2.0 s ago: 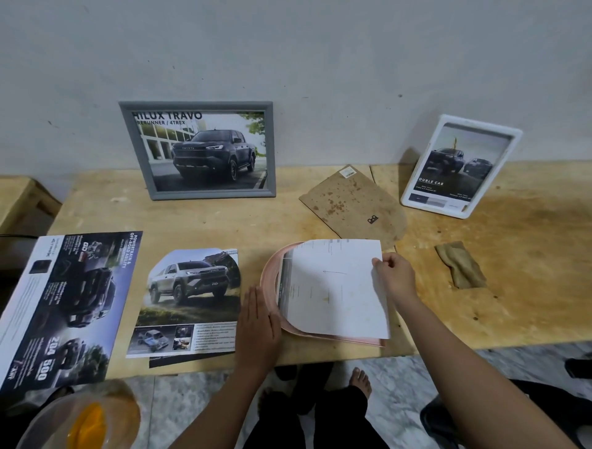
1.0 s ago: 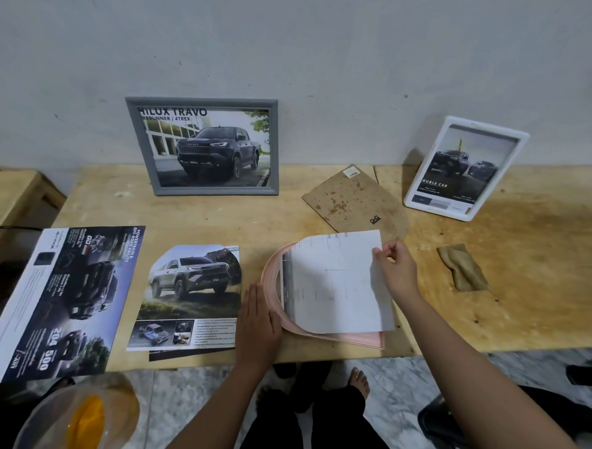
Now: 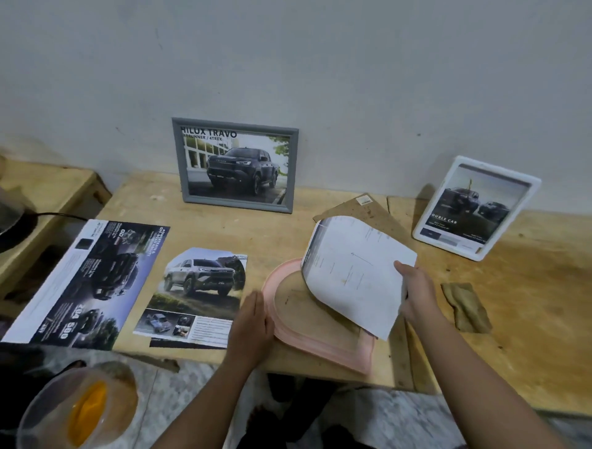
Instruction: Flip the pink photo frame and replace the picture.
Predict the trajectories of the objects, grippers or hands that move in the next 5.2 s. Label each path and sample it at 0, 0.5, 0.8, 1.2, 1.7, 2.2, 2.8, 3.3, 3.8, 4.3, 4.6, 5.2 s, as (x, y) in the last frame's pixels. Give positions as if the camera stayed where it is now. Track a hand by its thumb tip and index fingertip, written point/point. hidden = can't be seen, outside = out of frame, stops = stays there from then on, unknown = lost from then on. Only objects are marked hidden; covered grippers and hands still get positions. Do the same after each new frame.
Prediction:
white arch-shaped paper: (357, 273) (297, 255) (242, 281) (160, 259) (123, 286) (125, 291) (111, 285) (102, 282) stops
arch-shaped silver truck picture: (194, 296) (194, 296) (194, 296) (194, 296) (194, 296) (194, 296) (194, 296) (196, 296) (199, 294) (157, 264) (134, 227) (281, 259)
left hand: (266, 316)/(259, 301) (273, 283)/(292, 282) (225, 326)/(210, 307) (100, 304)/(91, 287) (32, 304)/(36, 295) (44, 318)/(34, 307) (128, 282)/(115, 258) (180, 315)/(164, 285) (183, 316)/(162, 289) (135, 253)/(158, 257) (38, 207)/(96, 194) (232, 246)/(242, 236)
right hand: (391, 265)/(393, 262) (340, 266)/(332, 254) (286, 299)/(284, 283) (190, 279)/(196, 271) (130, 298)/(125, 295) (119, 307)/(129, 290) (218, 287)/(221, 284) (216, 310)/(227, 309) (224, 301)/(228, 292) (160, 284)/(152, 270) (160, 282)/(139, 263) (317, 267)/(336, 241)

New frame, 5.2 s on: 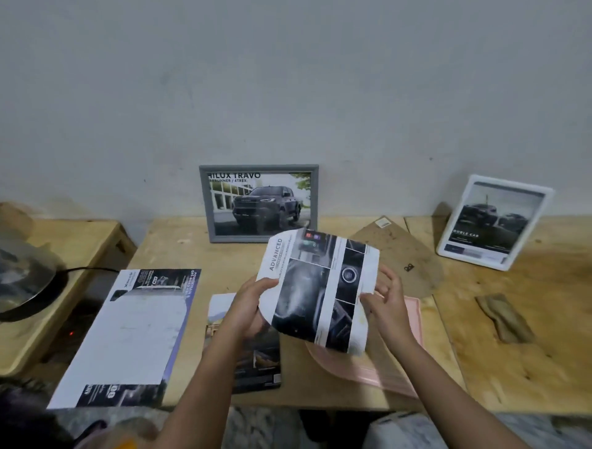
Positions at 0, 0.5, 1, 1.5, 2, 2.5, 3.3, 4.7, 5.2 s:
arch-shaped silver truck picture: (320, 290) (359, 341) (357, 339) (356, 342) (353, 367) (353, 367) (353, 367) (353, 367) hidden
brown cardboard backing board: (400, 256) (400, 256) (400, 256) (400, 256) (400, 256) (389, 260) (399, 270) (368, 334) (364, 336)
left hand: (277, 283)/(285, 272) (330, 334)/(313, 313) (359, 351)/(340, 314) (339, 318)/(332, 298) (347, 246)/(331, 242) (352, 244)/(341, 237) (393, 300)/(385, 276) (320, 348)/(320, 337) (315, 348)/(307, 344)
right hand: (362, 295)/(376, 267) (402, 340)/(412, 315) (389, 357)/(392, 343) (410, 322)/(407, 314) (431, 270)/(442, 272) (430, 267)/(435, 271) (432, 290)/(419, 279) (422, 374)/(427, 373) (409, 381)/(425, 365)

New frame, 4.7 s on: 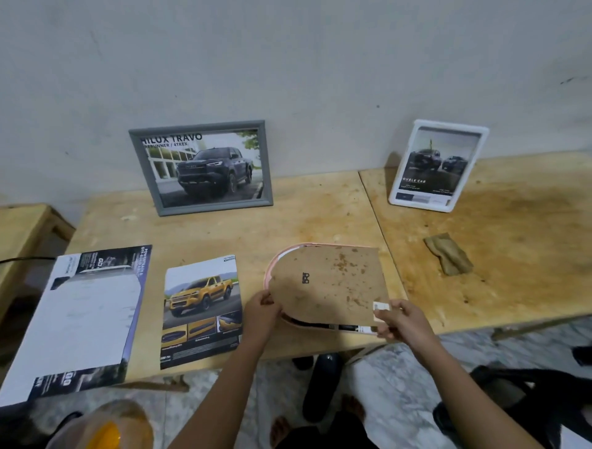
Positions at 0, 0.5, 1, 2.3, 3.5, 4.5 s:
left hand: (281, 304)/(280, 294) (277, 305)/(269, 302) (289, 306)/(276, 299) (310, 311)/(309, 260) (315, 314)/(309, 259) (316, 314)/(304, 268)
right hand: (375, 312)/(380, 311) (365, 321)/(379, 305) (366, 309)/(375, 294) (351, 304)/(330, 266) (356, 312)/(352, 263) (358, 304)/(355, 268)

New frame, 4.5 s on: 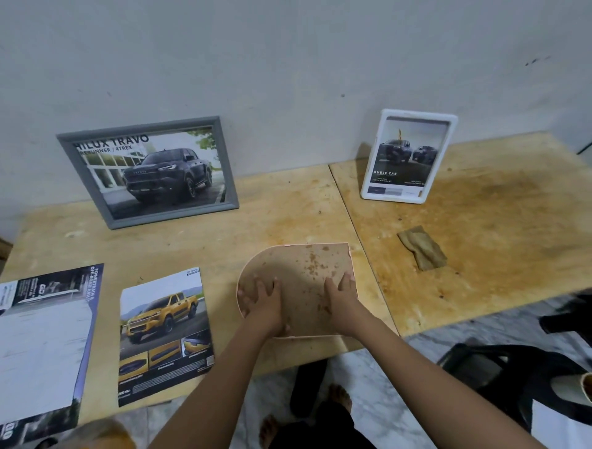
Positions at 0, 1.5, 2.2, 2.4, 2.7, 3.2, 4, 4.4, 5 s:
pink arched photo frame: (299, 292) (299, 291) (307, 282) (314, 242) (326, 237) (317, 267) stops
arch-shaped silver truck picture: hidden hidden hidden hidden (323, 235) (317, 266) stops
brown cardboard backing board: (300, 291) (301, 290) (308, 282) (315, 243) hidden hidden hidden hidden hidden
brown cloth: (422, 248) (422, 248) (422, 248) (422, 248) (422, 248) (422, 248) (413, 239) (400, 237) (372, 211)
left hand: (290, 325)/(275, 276) (257, 305)/(256, 283) (260, 294)/(247, 290) (256, 256)/(245, 257) (258, 254)/(252, 244) (264, 294)/(270, 288) (271, 298)/(268, 288) (271, 298)/(267, 286) (270, 301)/(255, 286)
right hand: (333, 310)/(328, 271) (334, 301)/(341, 261) (349, 282)/(360, 268) (357, 242)/(369, 229) (388, 230)/(383, 223) (377, 263)/(374, 262) (417, 250)/(417, 240) (417, 229)/(401, 226) (379, 204)/(375, 206)

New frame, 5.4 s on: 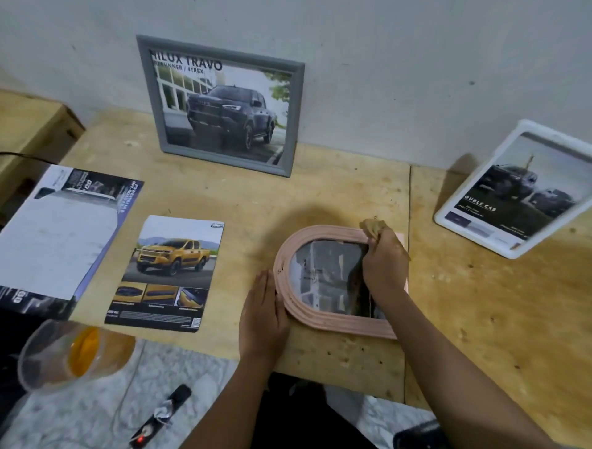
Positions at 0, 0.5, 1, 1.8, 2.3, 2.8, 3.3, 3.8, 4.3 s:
pink arched photo frame: (340, 280) (340, 280) (340, 280) (340, 280) (351, 276) (350, 270) stops
arch-shaped silver truck picture: (333, 279) (333, 279) (333, 279) (333, 279) (350, 276) (349, 272) (348, 274) (344, 272) (344, 270)
brown cloth: (374, 231) (332, 227) (286, 246) (280, 291) (291, 303) (330, 329) (416, 308) (416, 309) (351, 293)
left hand: (279, 295)/(270, 271) (278, 295)/(270, 273) (279, 295)/(271, 273) (285, 306)/(280, 297) (273, 282)/(275, 270) (278, 277)/(277, 269) (276, 279)/(282, 272) stops
right hand: (380, 242)/(379, 240) (330, 241)/(328, 230) (294, 257)/(289, 248) (294, 289)/(298, 289) (304, 303)/(304, 303) (343, 325)/(339, 325) (427, 313)/(420, 313) (433, 308)/(420, 303) (348, 305)/(355, 303)

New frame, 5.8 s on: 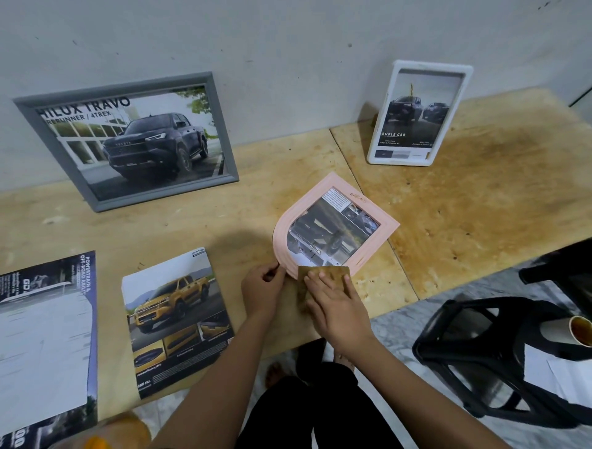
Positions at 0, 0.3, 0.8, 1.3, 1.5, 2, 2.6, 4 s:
pink arched photo frame: (331, 230) (331, 230) (331, 230) (331, 230) (331, 230) (328, 222) (320, 204) (317, 207)
arch-shaped silver truck picture: (331, 230) (331, 230) (331, 230) (331, 230) (331, 230) (328, 220) (320, 202) (317, 204)
brown cloth: (321, 282) (346, 283) (352, 274) (365, 260) (372, 253) (385, 223) (372, 190) (335, 165)
left hand: (282, 267)/(278, 263) (281, 267)/(278, 263) (282, 269)/(279, 266) (283, 269)/(280, 266) (283, 270)/(279, 266) (281, 262)/(279, 259) (277, 240)/(267, 229) (279, 234)/(269, 225)
right hand: (309, 298)/(306, 283) (343, 289)/(335, 278) (339, 283)/(343, 276) (350, 262)/(356, 241) (358, 254)/(363, 235) (377, 230)/(375, 215) (367, 199)/(361, 191) (331, 171)/(321, 158)

